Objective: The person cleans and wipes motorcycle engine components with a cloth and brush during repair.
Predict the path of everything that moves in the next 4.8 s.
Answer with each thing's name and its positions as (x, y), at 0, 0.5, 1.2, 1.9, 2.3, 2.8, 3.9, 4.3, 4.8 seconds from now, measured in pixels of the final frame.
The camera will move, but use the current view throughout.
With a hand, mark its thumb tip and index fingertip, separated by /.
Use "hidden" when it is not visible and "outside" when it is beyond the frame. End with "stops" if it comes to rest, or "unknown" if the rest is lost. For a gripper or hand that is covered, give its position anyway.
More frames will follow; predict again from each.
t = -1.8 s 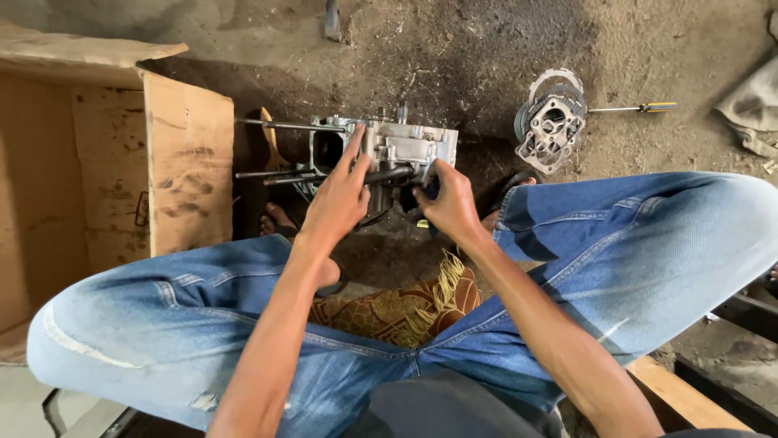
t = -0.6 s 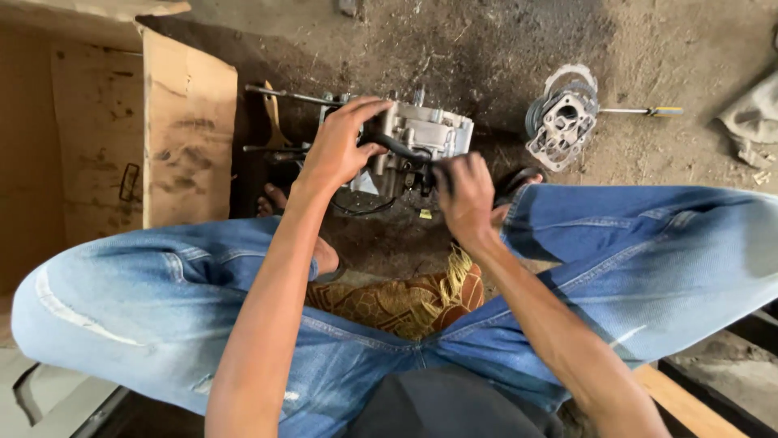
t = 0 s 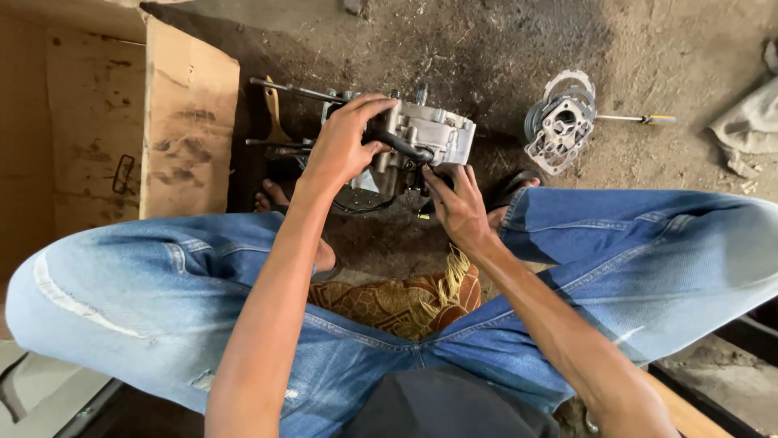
dark cloth rag: (444, 176) (439, 182) (435, 186) (431, 192) (439, 179) (443, 179) (455, 181) (439, 188) (417, 181)
left hand: (387, 150)/(394, 100) (388, 150)/(396, 100) (386, 151)/(393, 100) (382, 153)/(390, 104) (385, 154)/(392, 102) (394, 186)/(391, 163) (376, 212)/(383, 195) (376, 203)/(384, 192) (384, 205)/(385, 189)
right hand: (431, 188)/(425, 169) (439, 188)/(438, 172) (422, 174)/(442, 178) (428, 188)/(431, 176) (441, 170)/(442, 152) (445, 161)/(451, 151) (451, 193)/(443, 178) (442, 197)/(430, 181) (417, 184)/(417, 173)

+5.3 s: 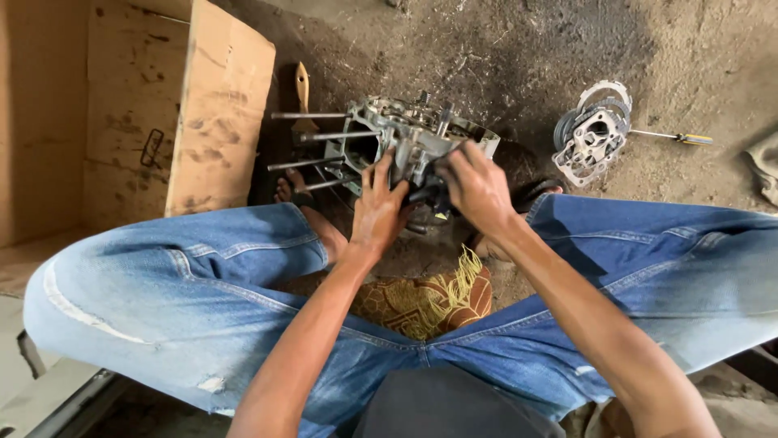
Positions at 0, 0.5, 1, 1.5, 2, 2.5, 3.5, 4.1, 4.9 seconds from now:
silver engine crankcase with studs: (416, 150) (419, 143) (424, 142) (425, 144) (430, 150) (428, 150) (430, 153) (432, 146) (430, 146)
dark cloth rag: (439, 178) (450, 167) (461, 158) (461, 151) (519, 158) (475, 202) (481, 200) (476, 181) (485, 200)
left hand: (404, 207)/(407, 187) (420, 198)/(416, 180) (435, 188)/(425, 172) (426, 193)/(422, 174) (425, 191)/(423, 173) (425, 190)/(421, 172) (428, 190)/(423, 169) (431, 190)/(423, 171) (440, 182)/(423, 168)
right hand: (443, 171)/(449, 164) (449, 160)/(452, 140) (455, 156)/(461, 138) (443, 156)/(448, 139) (514, 148)/(519, 141) (473, 216)/(472, 185) (477, 191)/(483, 181) (478, 176)/(491, 174) (480, 194)/(490, 188)

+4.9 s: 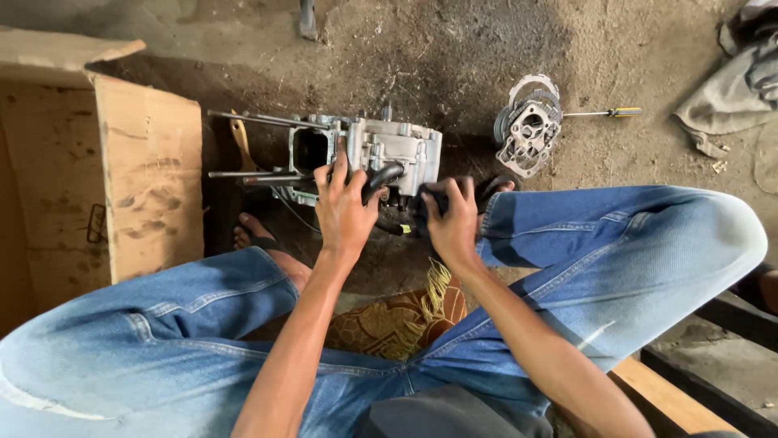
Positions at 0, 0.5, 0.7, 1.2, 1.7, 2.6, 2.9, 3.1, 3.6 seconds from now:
dark cloth rag: (430, 201) (426, 159) (424, 210) (439, 176) (419, 188) (438, 211) (401, 201) (399, 196) (394, 194)
left hand: (384, 191)/(363, 181) (378, 199)/(363, 185) (381, 197)/(365, 186) (381, 199)/(362, 188) (372, 200)/(364, 183) (373, 190)/(364, 173) stops
right hand: (424, 196)/(433, 188) (430, 148)/(440, 143) (436, 201)/(446, 193) (442, 159)/(451, 159) (420, 175)/(423, 167) (437, 194)/(449, 186) (400, 210)/(400, 192) (395, 199)/(398, 184) (398, 198)/(402, 184)

